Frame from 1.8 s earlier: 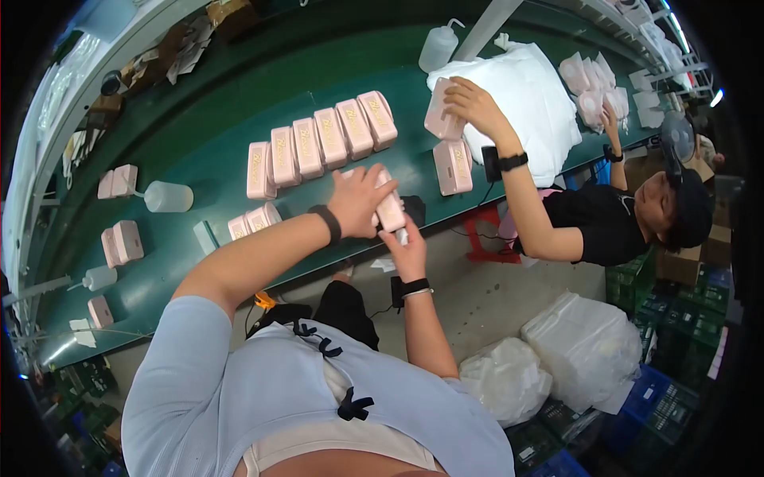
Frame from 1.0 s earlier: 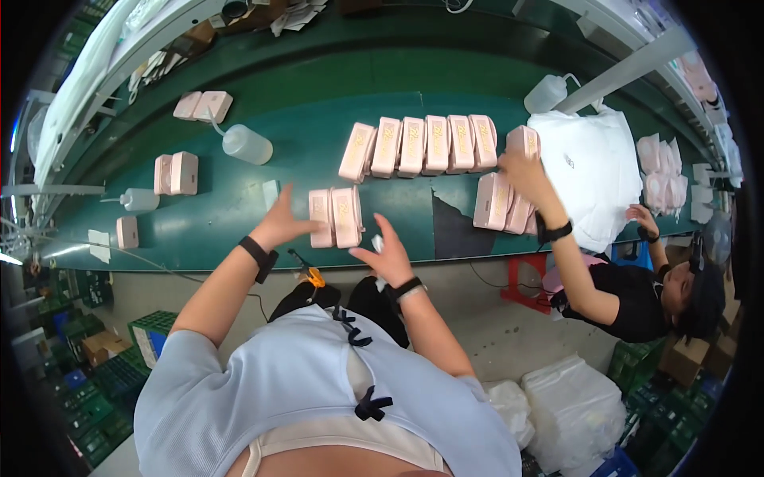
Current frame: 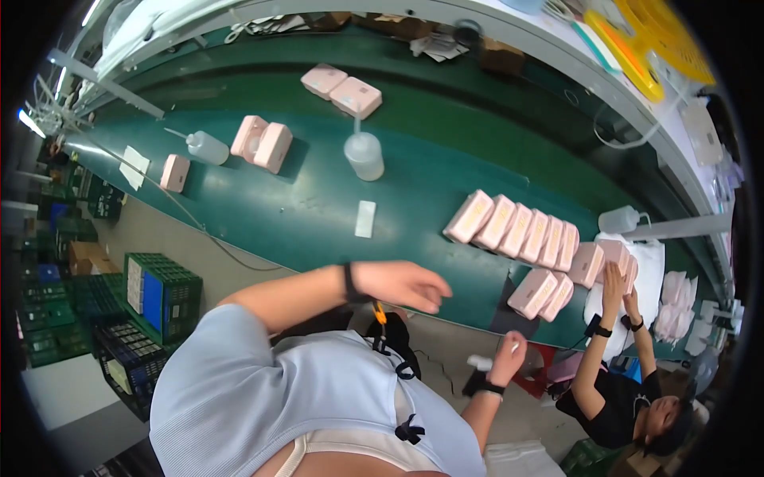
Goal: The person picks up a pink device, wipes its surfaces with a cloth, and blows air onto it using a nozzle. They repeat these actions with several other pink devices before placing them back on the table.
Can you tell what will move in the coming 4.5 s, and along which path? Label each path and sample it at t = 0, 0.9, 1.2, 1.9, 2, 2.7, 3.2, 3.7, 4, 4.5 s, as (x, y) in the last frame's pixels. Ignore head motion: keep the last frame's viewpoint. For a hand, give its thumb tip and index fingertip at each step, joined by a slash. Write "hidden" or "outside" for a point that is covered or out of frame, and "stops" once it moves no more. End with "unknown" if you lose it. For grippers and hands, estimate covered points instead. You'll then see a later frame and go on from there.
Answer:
pink device: (323, 81) (356, 85) (327, 68) (207, 125) (220, 122) (234, 137) stops
pink device: (356, 97) (356, 97) (393, 102) (275, 117) (267, 136) (247, 179) (235, 269) (241, 316) (222, 307) (219, 300)
orange air blow gun: (380, 315) (380, 315) (380, 315) (380, 315) (380, 315) (380, 315) (380, 315) (391, 302) (404, 326) (309, 310)
white cloth: (514, 346) hidden hidden (331, 140) (330, 148) (324, 213) (344, 344) (367, 342) (383, 341) hidden
left hand: (432, 310)/(446, 295) (359, 81)/(362, 83) (320, 69)/(328, 73) (215, 140)/(203, 125) (231, 132)/(217, 118) (275, 215)/(282, 169) (255, 269)/(307, 243) (225, 271)/(296, 262) (215, 270)/(267, 259) (209, 274)/(235, 264)
right hand: (508, 336)/(511, 334) (353, 127)/(367, 132) (411, 119)/(408, 123) (319, 132)/(339, 132) (303, 153)/(326, 147) (302, 202)/(324, 206) (334, 345)/(333, 339) (381, 298)/(390, 292) (388, 320)/(393, 310) (316, 322)/(331, 311)

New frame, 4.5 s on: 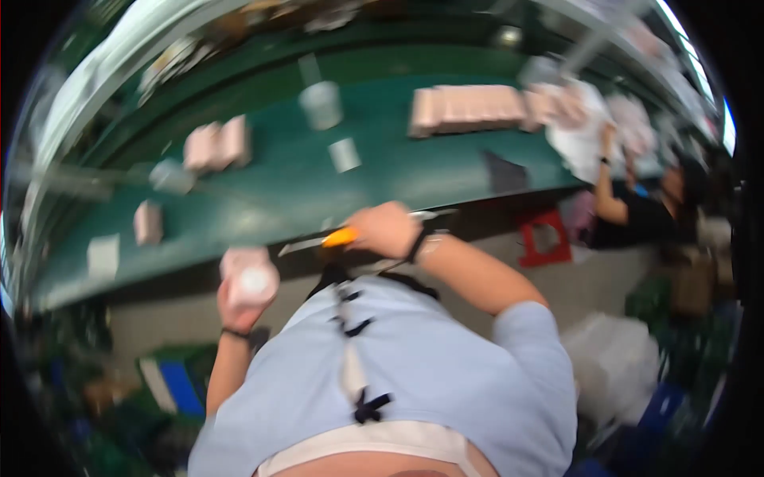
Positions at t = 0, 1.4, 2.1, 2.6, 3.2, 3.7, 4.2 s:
pink device: (250, 277) (257, 291) (223, 305) (217, 282) (264, 222) (346, 220) (536, 172)
orange air blow gun: (340, 236) (331, 235) (323, 246) (389, 226) (430, 221) (423, 216) (423, 216)
white cloth: hidden hidden hidden hidden hidden (386, 219) (549, 204)
left hand: (226, 279)/(246, 259) (258, 321)/(256, 259) (207, 315)/(224, 286) (205, 296)/(227, 248) (282, 258)/(270, 193) (328, 235)/(363, 201) (315, 242)/(309, 193)
right hand: (350, 250)/(357, 234) (340, 251)/(346, 232) (327, 253)/(335, 234) (377, 234)/(383, 224) (415, 216)/(416, 216) (368, 221)/(363, 211) (534, 189)/(543, 187)

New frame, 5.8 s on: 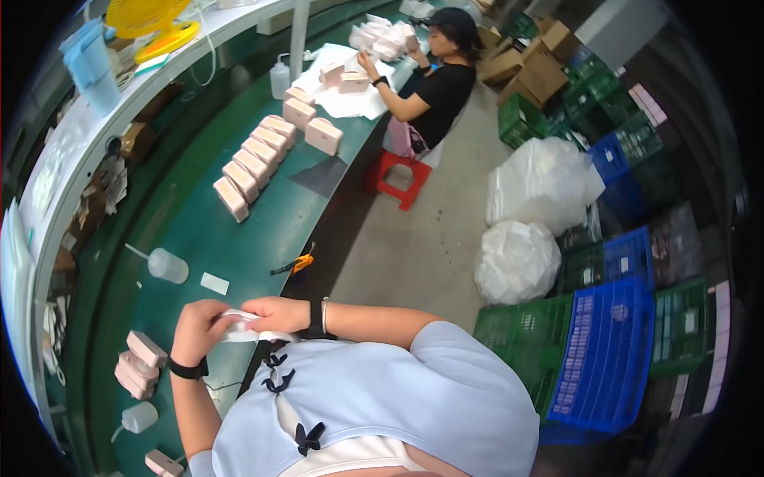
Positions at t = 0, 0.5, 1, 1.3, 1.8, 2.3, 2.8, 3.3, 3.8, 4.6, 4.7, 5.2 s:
pink device: (164, 463) (164, 463) (164, 463) (164, 463) (164, 463) (164, 463) (164, 463) (161, 456) outside (356, 454) (357, 456) outside
white cloth: (239, 322) (277, 294) (236, 252) (197, 279) (191, 303) (201, 266) (203, 322) (201, 337) (201, 349) (228, 404) (236, 409) (234, 364)
translucent squeeze bottle: (168, 266) (168, 266) (184, 296) (211, 357) (240, 371) (190, 308) (188, 316) stops
left hand: (238, 321)/(234, 316) (188, 273)/(154, 281) (202, 298)/(183, 282) (229, 356)/(213, 343) (251, 364)/(231, 358) (208, 305)/(180, 307) (183, 463)/outside (170, 450)/(171, 465) outside/(263, 476) (359, 457)/(354, 453) (362, 457)/(357, 455) outside
right hand: (252, 332)/(240, 316) (283, 295)/(283, 286) (231, 255)/(226, 242) (205, 281)/(189, 272) (200, 306)/(182, 303) (201, 270)/(188, 263) (203, 324)/(196, 323) (200, 340)/(198, 340) (205, 349)/(201, 350) (222, 409)/(228, 406) (231, 416)/(234, 407) (229, 371)/(234, 362)

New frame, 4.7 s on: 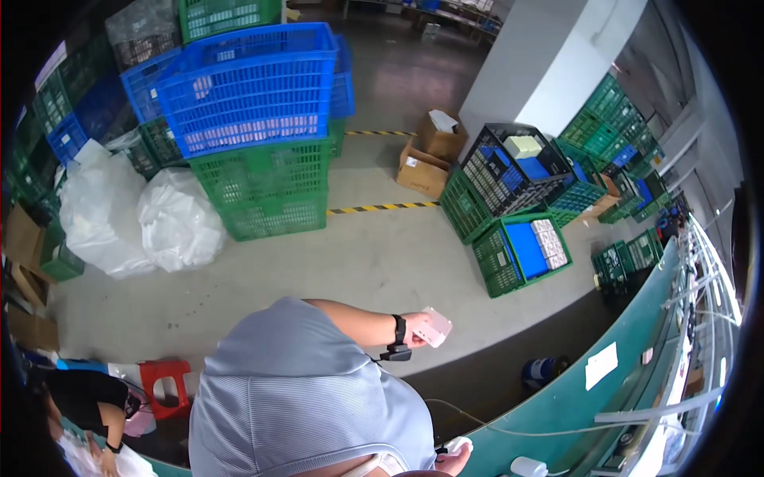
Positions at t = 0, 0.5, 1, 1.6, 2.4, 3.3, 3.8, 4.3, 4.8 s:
pink device: (433, 327) (411, 164) (403, 112) (410, 94) (447, 102) (548, 363) (567, 395) (573, 403) (573, 403)
white cloth: (457, 446) (423, 468) (457, 385) (438, 361) (415, 368) hidden hidden hidden hidden
left hand: (432, 319)/(432, 321) (411, 166)/(404, 166) (400, 113)/(380, 120) (408, 91)/(402, 99) (438, 94)/(438, 97) (550, 355)/(550, 354) (561, 391)/(574, 382) (557, 410)/(576, 404) outside
right hand: (466, 444)/(458, 449) (432, 466)/(421, 469) (465, 386)/(465, 383) (446, 360)/(446, 357) (424, 366)/(425, 366) unknown

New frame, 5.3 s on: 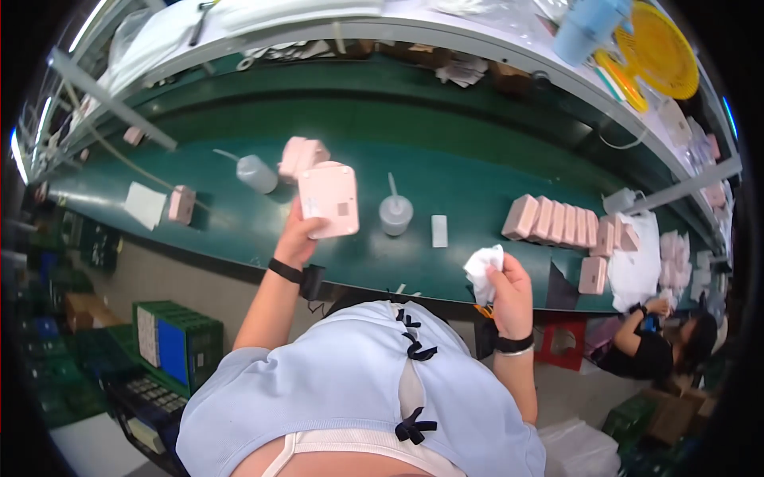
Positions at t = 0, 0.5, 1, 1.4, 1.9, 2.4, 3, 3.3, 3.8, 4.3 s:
pink device: (328, 199) (318, 224) (315, 246) (317, 230) (296, 232) (288, 241) (281, 235) (294, 245) (286, 218) (299, 226)
white cloth: (482, 268) (327, 263) (302, 223) (305, 262) (403, 226) (331, 221) (314, 229) (351, 215) (292, 212) (347, 213)
left hand: (324, 215)/(318, 186) (301, 220)/(309, 202) (302, 242)/(317, 228) (289, 225)/(307, 215) (291, 259)/(282, 218) (283, 264)/(281, 226) (281, 256)/(276, 221) (283, 251)/(287, 220) (262, 211)/(294, 206) (279, 219)/(306, 218)
right hand: (487, 267)/(484, 250) (329, 305)/(339, 261) (299, 301)/(311, 236) (307, 319)/(316, 285) (404, 232)/(405, 216) (313, 279)/(321, 228) (307, 286)/(311, 234) (357, 215)/(350, 210) (286, 278)/(286, 222) (351, 229)/(351, 209)

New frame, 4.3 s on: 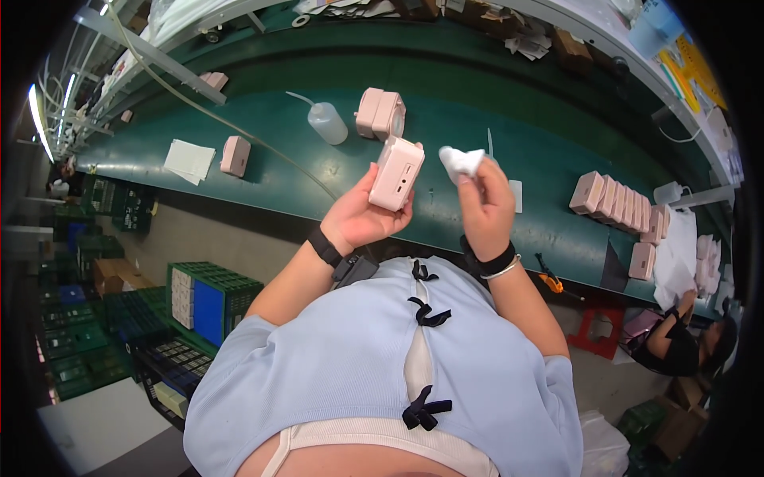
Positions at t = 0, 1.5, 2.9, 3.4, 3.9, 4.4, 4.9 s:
pink device: (396, 173) (427, 226) (335, 300) (334, 290) (355, 320) (337, 299) (375, 278)
orange air blow gun: (550, 281) (550, 281) (437, 283) (434, 305) (440, 300) (443, 299) (480, 293)
white cloth: (461, 162) (509, 297) hidden hidden hidden hidden hidden
left hand: (372, 164)/(404, 165) (422, 225)/(434, 209) (341, 305)/(321, 288) (340, 300)/(324, 283) (349, 320)/(352, 295) (327, 305)/(333, 296) (374, 289)/(354, 262)
right hand: (463, 179)/(465, 158) (519, 282)/(516, 285) (444, 296)/(452, 279) (443, 298)/(453, 282) (451, 311)/(457, 292) (452, 308)/(458, 293) (475, 309)/(477, 290)

